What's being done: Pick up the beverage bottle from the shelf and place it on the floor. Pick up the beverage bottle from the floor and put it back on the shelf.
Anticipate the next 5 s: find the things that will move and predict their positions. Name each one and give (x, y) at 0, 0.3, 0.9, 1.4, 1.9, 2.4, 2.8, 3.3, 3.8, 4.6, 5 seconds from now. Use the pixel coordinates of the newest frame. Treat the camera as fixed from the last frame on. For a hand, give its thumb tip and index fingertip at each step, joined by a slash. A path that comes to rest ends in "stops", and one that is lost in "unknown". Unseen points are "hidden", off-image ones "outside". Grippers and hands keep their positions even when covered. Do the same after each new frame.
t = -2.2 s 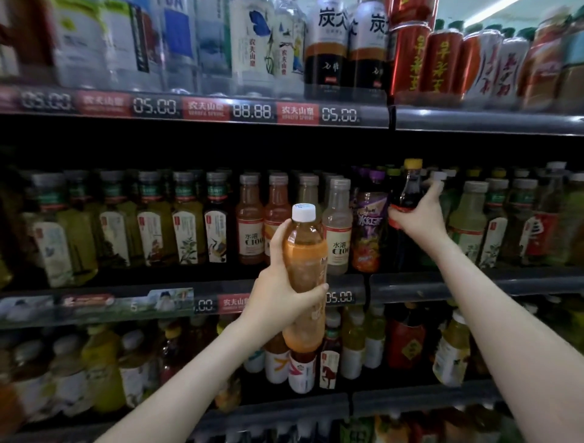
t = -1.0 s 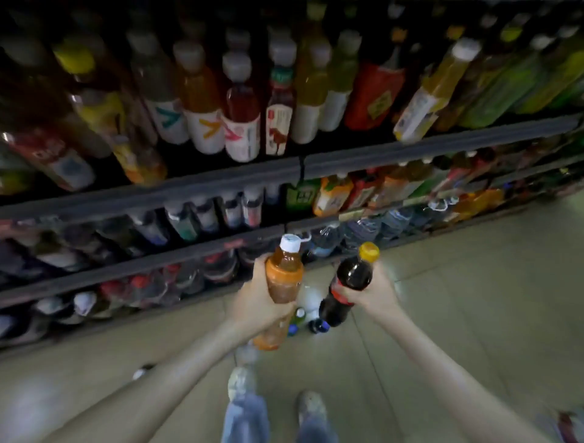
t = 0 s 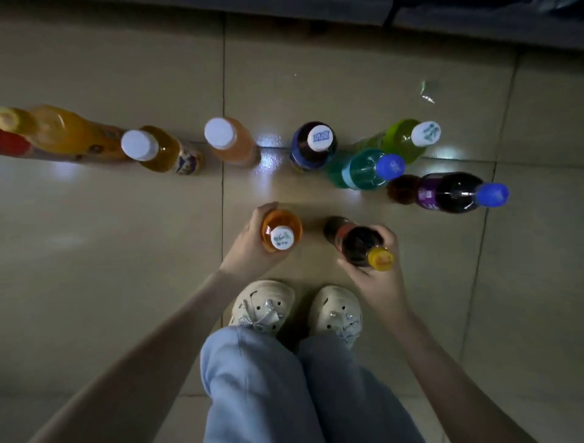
left hand: (297, 250)/(278, 207) (299, 278)/(270, 211) unknown
right hand: (339, 262)/(367, 230) (367, 292)/(398, 241) unknown

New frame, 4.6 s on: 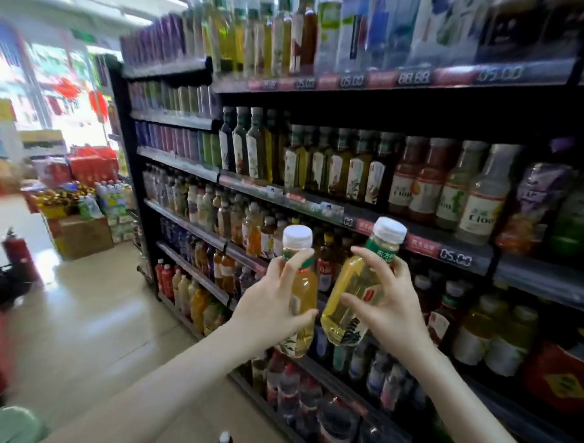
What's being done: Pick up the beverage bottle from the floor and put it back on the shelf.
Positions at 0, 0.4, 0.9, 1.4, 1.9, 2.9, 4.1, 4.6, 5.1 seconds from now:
tea bottle with leafy branch label: (297, 294) (275, 219) (254, 182) (275, 173) (272, 172) (290, 168) (336, 168) (344, 171) (316, 167)
tea bottle with dark pagoda label: (362, 285) (362, 200) (364, 184) (373, 184) (328, 164) hidden (314, 165) stops
left hand: (318, 308)/(311, 251) (292, 226)/(273, 177) (263, 186)/(246, 149) (284, 177)/(268, 145) (280, 171)/(266, 142) (299, 169)/(289, 133) (311, 180)/(298, 149) (312, 181)/(292, 150) (292, 169)/(293, 147)
right hand: (340, 295)/(351, 250) (335, 204)/(355, 171) (338, 179)/(359, 154) (344, 181)/(363, 156) (308, 162)/(319, 136) (281, 185)/(299, 165) (320, 176)/(348, 154) (329, 180)/(361, 157) (298, 173)/(327, 156)

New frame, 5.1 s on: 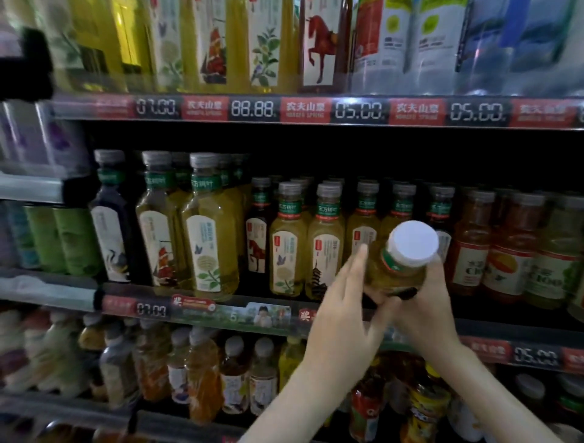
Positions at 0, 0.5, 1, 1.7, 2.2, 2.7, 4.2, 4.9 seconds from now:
tea bottle with leafy branch label: (397, 265) (389, 257) (400, 263) (438, 263) (438, 255) (410, 250) stops
small tea bottle with flower label: (288, 240) (288, 240) (273, 245) (291, 240) stops
left hand: (399, 297)/(364, 239) (301, 251)/(270, 206) (294, 255)/(252, 234) (314, 248)/(267, 222) (348, 265)/(302, 230) (377, 275)/(336, 238) outside outside
right hand: (363, 284)/(402, 238) (358, 287)/(400, 234) (367, 288)/(410, 244) (403, 279)/(447, 247) (412, 276)/(442, 253) (420, 273)/(447, 241) outside outside

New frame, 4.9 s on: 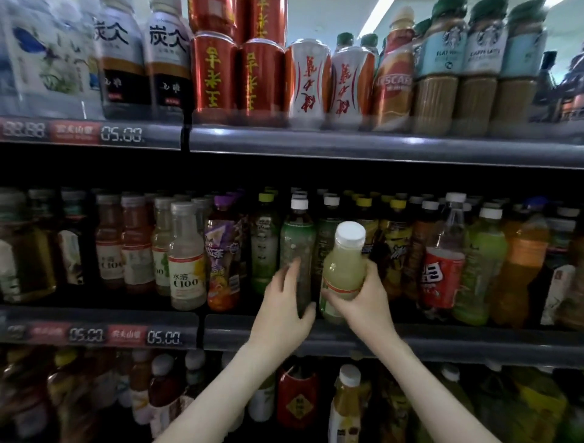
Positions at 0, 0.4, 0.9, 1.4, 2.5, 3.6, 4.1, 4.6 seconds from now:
pale green C100 bottle: (343, 272) (301, 304) outside outside outside (50, 376) (95, 251) (151, 253)
left hand: (316, 299)/(297, 251) (316, 356)/(299, 311) outside outside outside (33, 375)/(74, 308) (109, 275)/(95, 246) (159, 275)/(138, 251)
right hand: (322, 290)/(348, 257) (281, 350)/(296, 295) outside outside outside (27, 375)/(87, 334) (138, 270)/(176, 236) (200, 277)/(238, 254)

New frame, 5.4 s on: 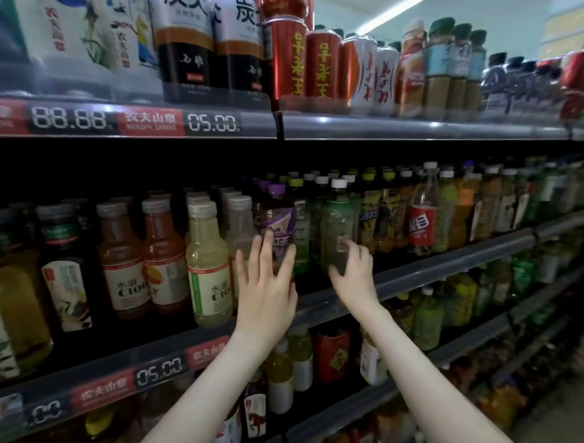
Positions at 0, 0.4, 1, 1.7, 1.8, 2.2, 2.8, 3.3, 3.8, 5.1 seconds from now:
clear soda bottle with red label: (423, 212) (423, 212) (415, 208) outside outside outside outside outside outside outside
pink-label drink bottle with black cap: hidden hidden hidden hidden hidden (564, 182) (564, 182) (559, 189) (574, 194) (558, 190)
left hand: (286, 286)/(287, 248) (380, 287)/(375, 258) (434, 221)/(401, 211) outside outside outside outside (572, 176)/(564, 159) outside/(573, 178) (581, 178)/(565, 166)
right hand: (332, 264)/(343, 240) (417, 256)/(430, 234) (498, 249)/(496, 231) outside outside outside outside outside outside outside

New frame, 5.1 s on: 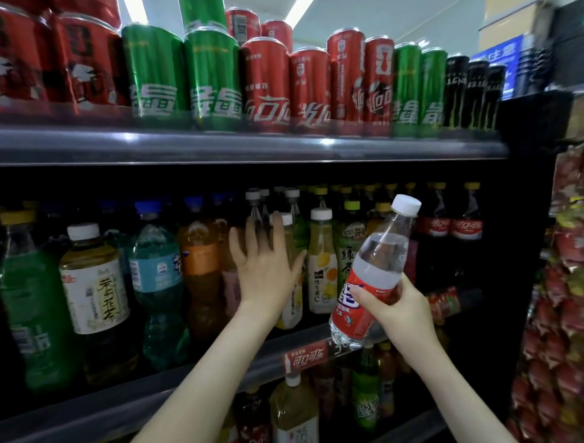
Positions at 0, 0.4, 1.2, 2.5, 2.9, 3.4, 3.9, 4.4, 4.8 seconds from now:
clear soda bottle with red label: (374, 272) (381, 258) (273, 258) stops
yellow juice bottle with citrus label: (288, 272) (304, 280) (170, 305) outside outside outside outside outside outside
left hand: (298, 249)/(268, 218) (324, 285)/(305, 253) (182, 270)/(156, 254) outside outside outside/(217, 442) outside (256, 310)/(250, 273) (257, 308)/(253, 266)
right hand: (350, 292)/(369, 272) (349, 281)/(368, 254) (258, 283)/(270, 261) outside outside outside/(232, 435) outside/(221, 433) (309, 254)/(333, 213) (307, 262)/(303, 230)

